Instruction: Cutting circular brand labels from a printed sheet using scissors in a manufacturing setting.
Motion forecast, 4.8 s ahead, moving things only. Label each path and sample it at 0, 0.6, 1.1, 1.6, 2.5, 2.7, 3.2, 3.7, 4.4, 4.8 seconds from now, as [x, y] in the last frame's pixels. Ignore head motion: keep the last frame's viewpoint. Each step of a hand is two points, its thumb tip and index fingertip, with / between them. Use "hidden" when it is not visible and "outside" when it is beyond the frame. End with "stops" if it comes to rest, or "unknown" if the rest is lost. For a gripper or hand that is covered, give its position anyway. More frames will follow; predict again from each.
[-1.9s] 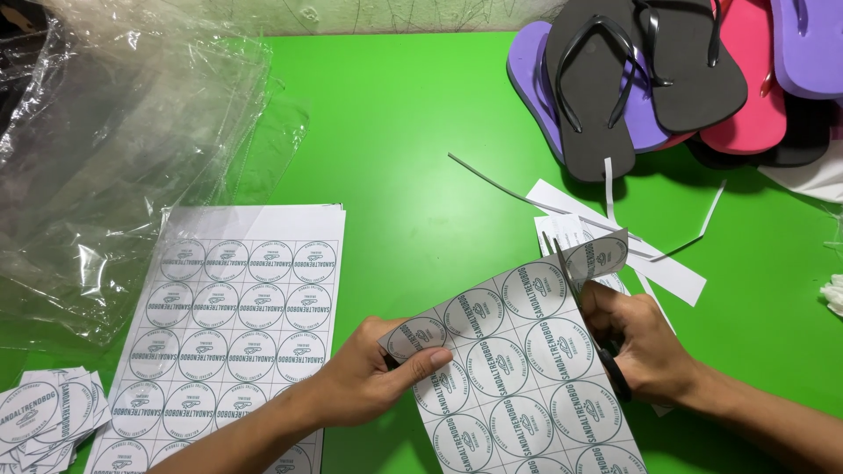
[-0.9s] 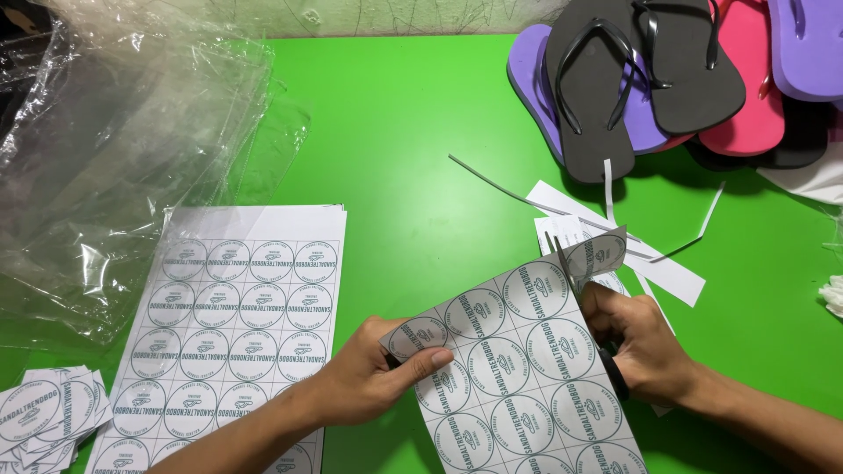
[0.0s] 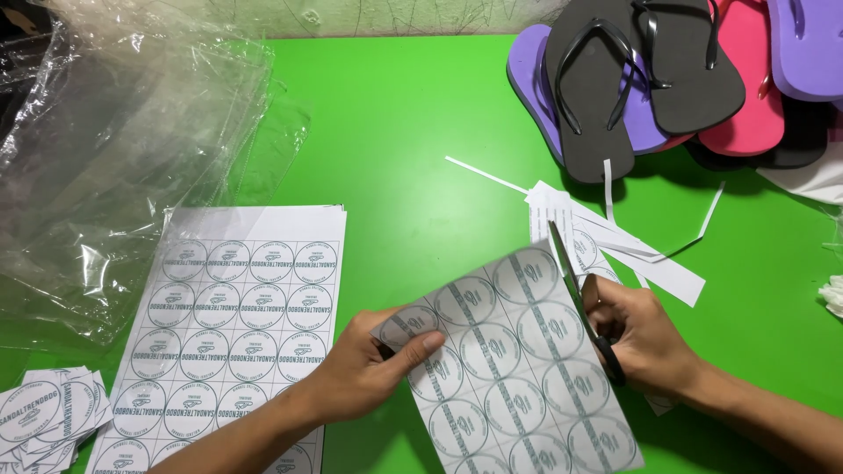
black-handled scissors: [580, 300] [616, 260] [638, 269] [617, 292] [564, 304] [574, 299] [784, 251] [750, 259] [712, 251] [739, 252]
trimmed sheet of round labels: [511, 369] [457, 280] [466, 273] [437, 245] [384, 217] [388, 220] [395, 226] [413, 238] stops
strip of four round labels: [553, 219] [553, 219] [553, 219] [553, 219] [537, 237] [532, 241] [634, 304] [627, 292] stops
left hand: [440, 341]/[404, 362] [388, 277]/[375, 313] [422, 319]/[402, 309] [389, 275]/[363, 306] [345, 250]/[338, 279] [349, 249]/[344, 272] [355, 254]/[346, 280] [372, 260]/[358, 277] [372, 261]/[375, 254] [373, 259]/[349, 288]
right hand: [558, 347]/[590, 332] [588, 290]/[594, 282] [576, 311]/[599, 282] [598, 342]/[584, 302] [580, 311]/[564, 277] [590, 303]/[577, 269] [729, 283]/[744, 269] [692, 290]/[749, 247] [651, 304]/[695, 239] [708, 316]/[695, 234]

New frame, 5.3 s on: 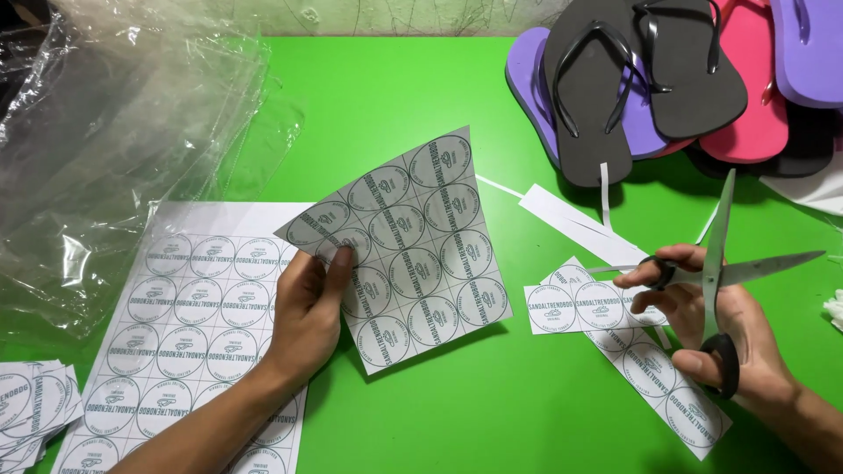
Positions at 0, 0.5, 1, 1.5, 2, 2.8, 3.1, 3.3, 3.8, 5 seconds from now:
black-handled scissors: [711, 278] [633, 297] [612, 320] [595, 345] [577, 353] [554, 347] [559, 324] [561, 325] [568, 324] [561, 326]
trimmed sheet of round labels: [408, 250] [414, 232] [461, 192] [454, 195] [443, 188] [466, 164] [489, 166] [489, 163] [487, 170] [468, 180]
left hand: [347, 256]/[360, 241] [357, 243]/[362, 223] [407, 205]/[405, 212] [438, 248]/[382, 187] [395, 217]/[384, 196] [433, 216]/[400, 183] [459, 240]/[433, 176] [481, 251]/[434, 182] [480, 266]/[461, 221] [476, 285]/[473, 269]
right hand: [682, 358]/[658, 258] [622, 354]/[618, 314] [619, 374]/[601, 326] [623, 418]/[570, 361] [577, 415]/[568, 375] [562, 393]/[539, 349] [563, 379]/[541, 327] [565, 378]/[544, 324] [575, 377]/[544, 322] [561, 375]/[539, 323]

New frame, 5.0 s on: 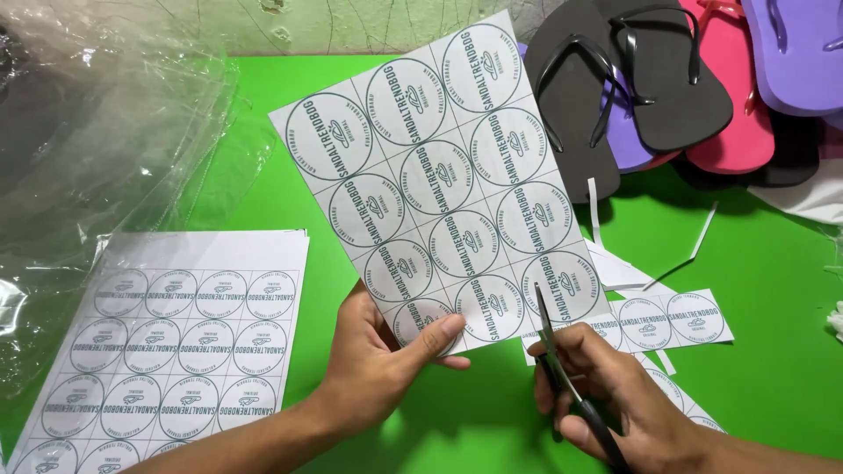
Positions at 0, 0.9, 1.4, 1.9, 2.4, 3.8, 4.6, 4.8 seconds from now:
black-handled scissors: [557, 363] [546, 372] [549, 382] [562, 410] [566, 393] [558, 388] stops
trimmed sheet of round labels: [448, 204] [456, 201] [472, 205] [490, 218] [456, 203] [460, 217] stops
left hand: [461, 322]/[457, 302] [460, 319]/[464, 297] [476, 325]/[476, 304] [490, 345]/[492, 325] [464, 346]/[463, 334] [462, 355]/[467, 331] stops
right hand: [561, 423]/[533, 358] [558, 446]/[527, 376] [557, 441]/[524, 371] outside/[530, 402] [577, 469]/[538, 389] [565, 456]/[529, 379] stops

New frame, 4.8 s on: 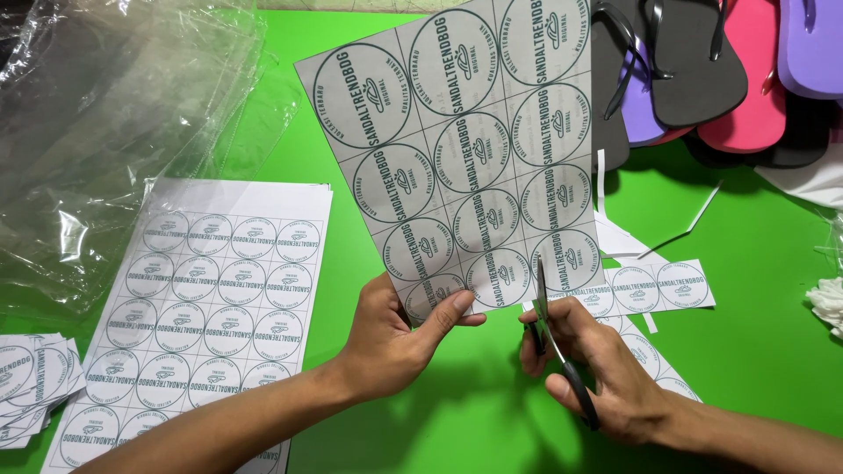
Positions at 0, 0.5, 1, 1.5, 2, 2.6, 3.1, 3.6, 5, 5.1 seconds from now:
trimmed sheet of round labels: [477, 182] [475, 181] [477, 178] [478, 177] [478, 175] [472, 176] [473, 177] [472, 177] [453, 189] [456, 193]
left hand: [470, 299]/[473, 276] [469, 298]/[472, 278] [469, 297]/[472, 276] [469, 295]/[472, 277] [469, 294]/[472, 270] [469, 295]/[472, 270] [469, 296]/[472, 268] [469, 296]/[472, 271] [432, 256]/[434, 253] [436, 262]/[439, 246]
right hand: [549, 382]/[527, 327] [543, 377]/[529, 329] [541, 375]/[531, 330] [539, 373]/[531, 330] [541, 371]/[530, 330] [537, 371]/[531, 333] [537, 369]/[532, 333] [537, 367]/[532, 333] [530, 371]/[527, 335] [529, 377]/[530, 338]

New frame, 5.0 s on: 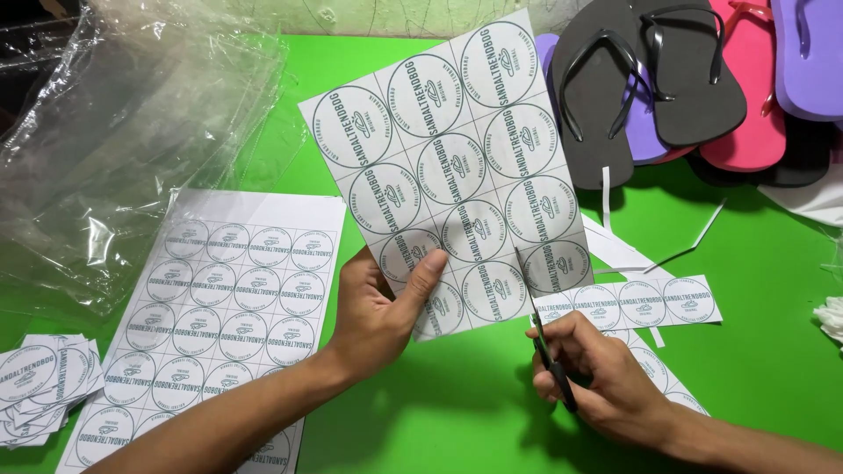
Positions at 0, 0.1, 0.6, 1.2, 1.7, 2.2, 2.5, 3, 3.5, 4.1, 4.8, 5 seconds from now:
black-handled scissors: [543, 337] [543, 338] [554, 350] [562, 337] [560, 333] [557, 331] [557, 331] [555, 326] [555, 325] [554, 325] [552, 338] [549, 338]
trimmed sheet of round labels: [461, 198] [464, 201] [493, 230] [506, 246] [503, 245] [502, 244] [500, 243] [498, 243] [498, 241] [498, 240] [493, 239] [474, 226]
left hand: [440, 260]/[443, 258] [445, 265]/[447, 252] [460, 285]/[468, 272] [474, 302]/[483, 294] [474, 301]/[478, 300] [472, 300]/[476, 295] [471, 299]/[478, 294] [472, 299]/[475, 302] [473, 298]/[470, 306] [473, 297]/[463, 316] [454, 280]/[461, 286] [443, 269]/[446, 271]
right hand: [536, 379]/[534, 344] [535, 385]/[536, 346] [554, 411]/[546, 353] [558, 395]/[537, 355] [549, 384]/[544, 358] [545, 382]/[540, 352] [546, 382]/[540, 352] [545, 381]/[541, 355] [545, 379]/[550, 363] [546, 379]/[548, 359] [554, 396]/[533, 349] [562, 398]/[537, 354]

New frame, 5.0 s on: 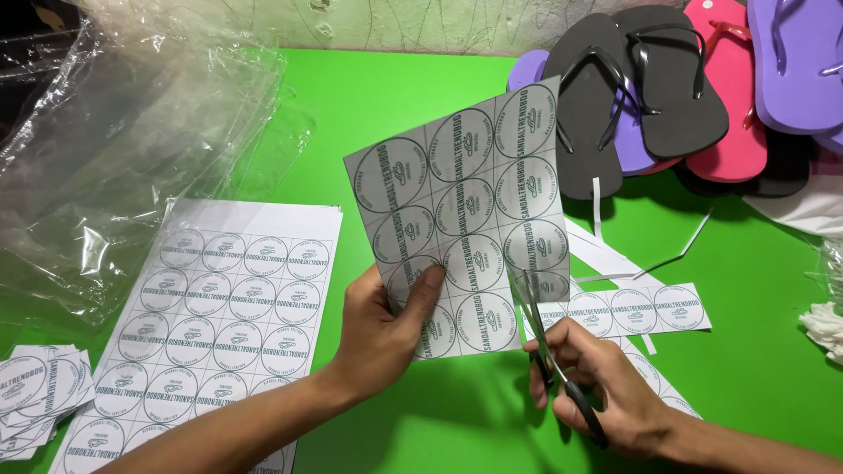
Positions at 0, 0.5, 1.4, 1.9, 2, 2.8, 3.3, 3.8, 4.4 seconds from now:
black-handled scissors: [543, 345] [547, 340] [560, 334] [559, 335] [558, 335] [558, 332] stops
trimmed sheet of round labels: [468, 234] [497, 260] [516, 291] stops
left hand: [438, 277]/[441, 278] [453, 291]/[444, 309] [483, 332]/[492, 326] [486, 333]/[496, 324] [487, 331]/[496, 320] stops
right hand: [556, 404]/[531, 361] [552, 397]/[536, 358] [543, 381]/[540, 345] [543, 388]/[539, 343] [546, 386]/[543, 344] [541, 384]/[541, 346] [548, 381]/[543, 351] stops

